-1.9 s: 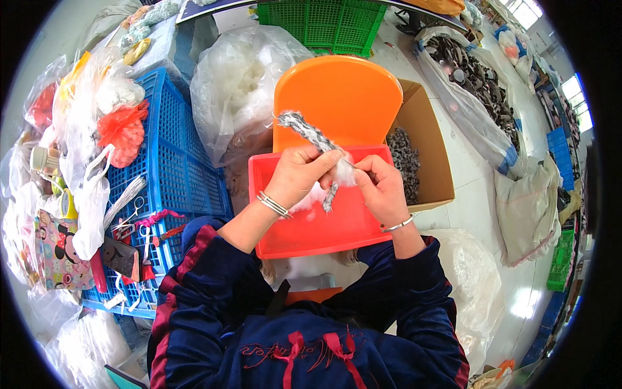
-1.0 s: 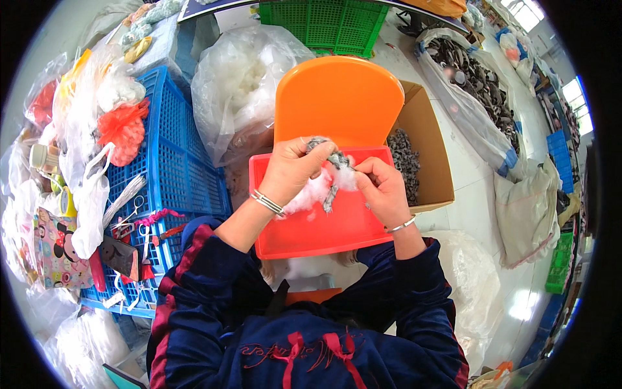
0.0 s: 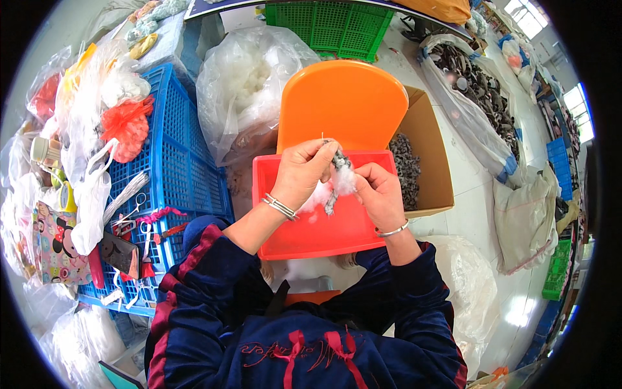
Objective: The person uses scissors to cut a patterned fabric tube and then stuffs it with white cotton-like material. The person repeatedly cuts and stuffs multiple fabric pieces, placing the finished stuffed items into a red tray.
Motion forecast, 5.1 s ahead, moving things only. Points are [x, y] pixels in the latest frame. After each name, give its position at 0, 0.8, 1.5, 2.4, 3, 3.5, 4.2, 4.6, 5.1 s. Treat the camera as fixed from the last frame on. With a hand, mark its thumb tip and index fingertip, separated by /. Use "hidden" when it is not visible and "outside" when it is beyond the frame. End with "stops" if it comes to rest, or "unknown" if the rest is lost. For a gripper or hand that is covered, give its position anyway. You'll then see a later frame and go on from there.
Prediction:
metal tweezers: hidden [376, 148] [423, 133] [440, 136] [431, 138] hidden hidden hidden [342, 177]
gray patterned fabric tube: [337, 158] [347, 170] [367, 173] [378, 160] [379, 166] [381, 150] [390, 163] hidden hidden
small wad of white stuffing: [343, 181] [331, 202] hidden hidden hidden hidden hidden hidden hidden
left hand: [332, 146]/[338, 154] [348, 176]/[347, 188] [337, 193]/[329, 207] [343, 170]/[343, 172] [353, 180]/[353, 182] [350, 167]/[345, 171] [347, 173]/[345, 174] [337, 157]/[341, 159] [331, 157]/[335, 161]
right hand: [353, 179]/[351, 180] [359, 167]/[358, 168] [407, 146]/[406, 153] [417, 142]/[413, 147] [411, 143]/[406, 146] [364, 163]/[358, 156] [426, 138]/[423, 141] [415, 146]/[415, 148] [340, 188]/[347, 186]

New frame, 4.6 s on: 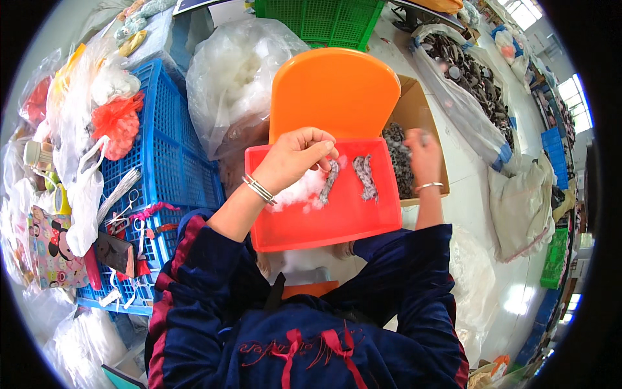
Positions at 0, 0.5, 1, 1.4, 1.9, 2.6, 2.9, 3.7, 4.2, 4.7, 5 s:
metal tweezers: hidden [335, 167] [368, 142] [367, 142] [376, 138] [348, 154] [349, 156] [351, 157] [350, 163] [340, 153] [340, 152]
gray patterned fabric tube: [328, 182] [334, 183] [350, 160] [345, 162] [345, 130] [317, 117] [321, 117] [323, 112] [333, 124] [352, 118] [334, 109]
left hand: [328, 145]/[333, 147] [323, 145]/[327, 150] [343, 162]/[339, 164] [338, 172]/[336, 171] [340, 154]/[345, 153] [322, 140]/[326, 143] [323, 141]/[326, 144] [327, 148]/[324, 153] [329, 150]/[321, 160] [339, 155]/[340, 157] [325, 134]/[330, 143]
right hand: [408, 133]/[408, 135] [334, 177]/[341, 175] [347, 166]/[353, 166] [350, 164]/[349, 158] [356, 154]/[354, 155] [361, 166]/[361, 164] [363, 167]/[365, 167] [367, 167]/[371, 167] [365, 170]/[369, 171] [352, 166]/[354, 168] [350, 163]/[353, 166]

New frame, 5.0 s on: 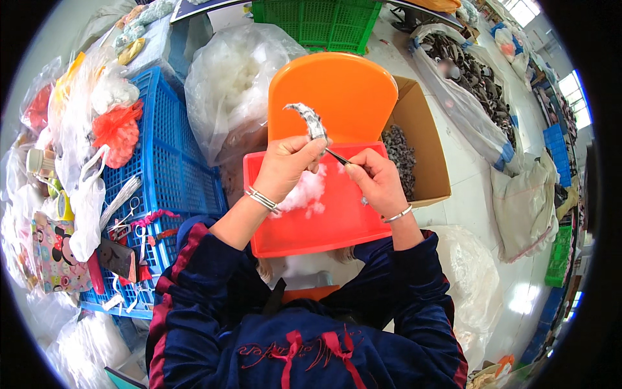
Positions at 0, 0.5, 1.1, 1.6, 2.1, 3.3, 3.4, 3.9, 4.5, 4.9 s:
metal tweezers: [338, 158] [334, 153] [291, 194] [351, 140] [351, 158] [358, 142] [359, 145] [344, 157] [347, 161] [343, 164]
gray patterned fabric tube: [313, 124] [298, 116] [260, 101] [319, 142] [319, 140] [336, 147] [322, 135] [309, 126] [294, 119] [296, 123]
large clump of white stuffing: [304, 190] [304, 190] [293, 189] [328, 193] [335, 194] [357, 191] stops
left hand: [322, 140]/[328, 149] [318, 137]/[322, 143] [278, 106]/[279, 117] [327, 165]/[329, 172] [330, 163]/[320, 175] [333, 173]/[323, 184] [326, 161]/[323, 171] [315, 148]/[316, 161] [306, 130]/[312, 144] [316, 142]/[316, 151]
right hand: [349, 169]/[351, 171] [344, 163]/[344, 164] [301, 201]/[298, 189] [343, 172]/[343, 161] [338, 180]/[337, 166] [348, 160]/[348, 161] [359, 157]/[357, 156] [355, 169]/[355, 165] [358, 170]/[362, 171] [353, 173]/[358, 172]

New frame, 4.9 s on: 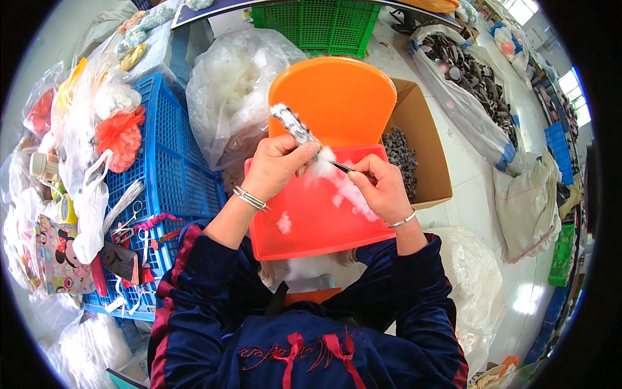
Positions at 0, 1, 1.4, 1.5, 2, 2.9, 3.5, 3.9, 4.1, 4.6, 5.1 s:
metal tweezers: [342, 167] [345, 157] [344, 161] [342, 161] [338, 162] hidden hidden [371, 136] [350, 147] [425, 123] [428, 131]
gray patterned fabric tube: [294, 127] [290, 123] [289, 124] [291, 124] [298, 131] [315, 147] [318, 156] [329, 166] [335, 175] [374, 166] [374, 160]
left hand: [315, 146]/[314, 155] [310, 138]/[310, 152] [306, 137]/[307, 150] [308, 139]/[308, 154] [306, 136]/[312, 144] [324, 153]/[329, 158] [325, 154]/[331, 161] [334, 165]/[337, 179] [341, 177]/[337, 194] [337, 194]/[334, 194] [351, 174]/[353, 182]
right hand: [352, 176]/[357, 175] [358, 170]/[363, 165] [355, 173]/[361, 169] [353, 171]/[360, 169] [348, 171]/[351, 172] [342, 172]/[343, 174] [339, 175]/[340, 179] [358, 160]/[357, 164] [339, 166]/[336, 167] [403, 135]/[401, 141] [404, 139]/[400, 142]

